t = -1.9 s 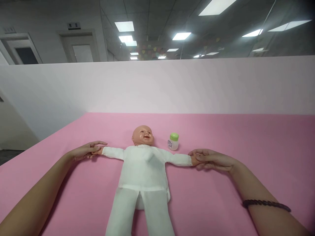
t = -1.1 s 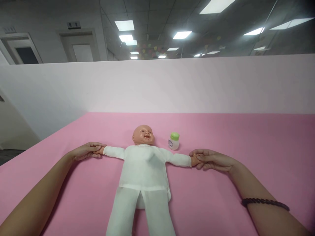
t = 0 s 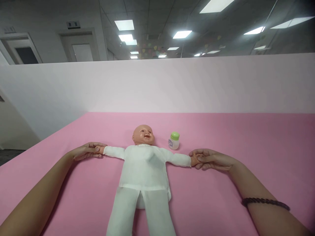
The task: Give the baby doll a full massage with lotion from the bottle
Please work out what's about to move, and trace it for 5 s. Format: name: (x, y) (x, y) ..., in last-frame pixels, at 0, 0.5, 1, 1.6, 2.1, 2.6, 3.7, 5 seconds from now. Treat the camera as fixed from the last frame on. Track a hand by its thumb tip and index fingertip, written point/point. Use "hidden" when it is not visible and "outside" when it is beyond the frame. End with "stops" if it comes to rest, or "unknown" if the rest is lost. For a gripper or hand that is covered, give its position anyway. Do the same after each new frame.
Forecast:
left hand: (100, 150)/(107, 146) (101, 148)/(107, 147) (101, 148)/(107, 147) (101, 149)/(107, 147) (100, 149)/(107, 147) (101, 147)/(107, 147) (102, 146)/(108, 148) (103, 147)/(107, 139)

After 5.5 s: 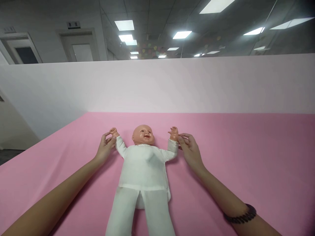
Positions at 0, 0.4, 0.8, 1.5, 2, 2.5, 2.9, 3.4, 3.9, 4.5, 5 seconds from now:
left hand: (116, 137)/(112, 133) (123, 142)/(122, 134) (124, 142)/(127, 136) (118, 141)/(120, 135) (112, 160)/(115, 150) (114, 174)/(120, 174) (119, 158)/(122, 149) (123, 144)/(121, 136) (123, 144)/(126, 140) (119, 139)/(119, 135) (115, 163)/(119, 151)
right hand: (178, 136)/(179, 137) (167, 144)/(166, 135) (165, 145)/(163, 137) (173, 140)/(171, 132) (186, 173)/(176, 161) (179, 188)/(174, 182) (174, 150)/(168, 143) (170, 142)/(168, 137) (166, 145)/(165, 138) (173, 140)/(176, 129) (179, 164)/(168, 148)

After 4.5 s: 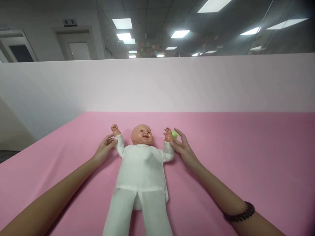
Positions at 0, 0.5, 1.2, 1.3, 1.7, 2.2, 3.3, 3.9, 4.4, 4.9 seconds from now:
left hand: (117, 140)/(117, 135) (113, 163)/(117, 151) (110, 170)/(118, 168) (110, 171)/(118, 168) (118, 145)/(117, 136) (122, 144)/(118, 134) (122, 145)/(122, 136) (116, 156)/(121, 146) (114, 169)/(117, 164) (114, 172)/(115, 170)
right hand: (171, 140)/(174, 129) (177, 163)/(166, 148) (180, 182)/(171, 184) (180, 183)/(170, 181) (167, 148)/(168, 141) (167, 144)/(167, 140) (169, 142)/(168, 139) (180, 164)/(168, 149) (182, 184)/(172, 180) (180, 186)/(170, 186)

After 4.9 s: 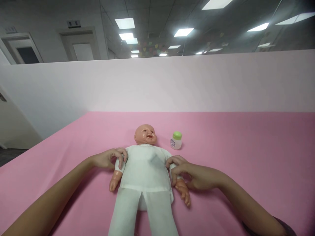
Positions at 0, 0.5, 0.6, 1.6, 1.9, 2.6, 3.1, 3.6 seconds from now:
left hand: (118, 172)/(119, 170) (124, 145)/(123, 136) (125, 144)/(121, 134) (125, 145)/(129, 140) (125, 145)/(128, 140) (119, 140)/(116, 133) (108, 146)/(109, 142) (102, 155)/(104, 151)
right hand: (185, 187)/(174, 187) (173, 149)/(169, 142) (172, 143)/(171, 139) (166, 148)/(167, 140) (168, 148)/(170, 137) (180, 141)/(186, 136) (188, 144)/(189, 145) (189, 145)/(191, 145)

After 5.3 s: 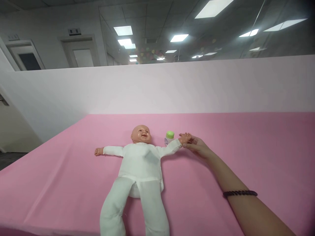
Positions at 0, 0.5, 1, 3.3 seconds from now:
right hand: (183, 144)/(180, 135) (174, 139)/(174, 126) (165, 146)/(166, 131) (161, 153)/(161, 140)

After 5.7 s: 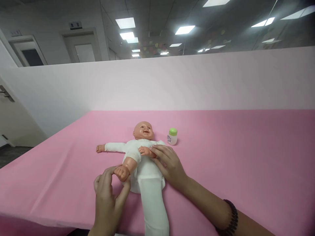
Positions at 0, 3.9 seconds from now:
left hand: (125, 179)/(122, 174) (123, 189)/(118, 179)
right hand: (156, 157)/(150, 149) (159, 156)/(158, 145)

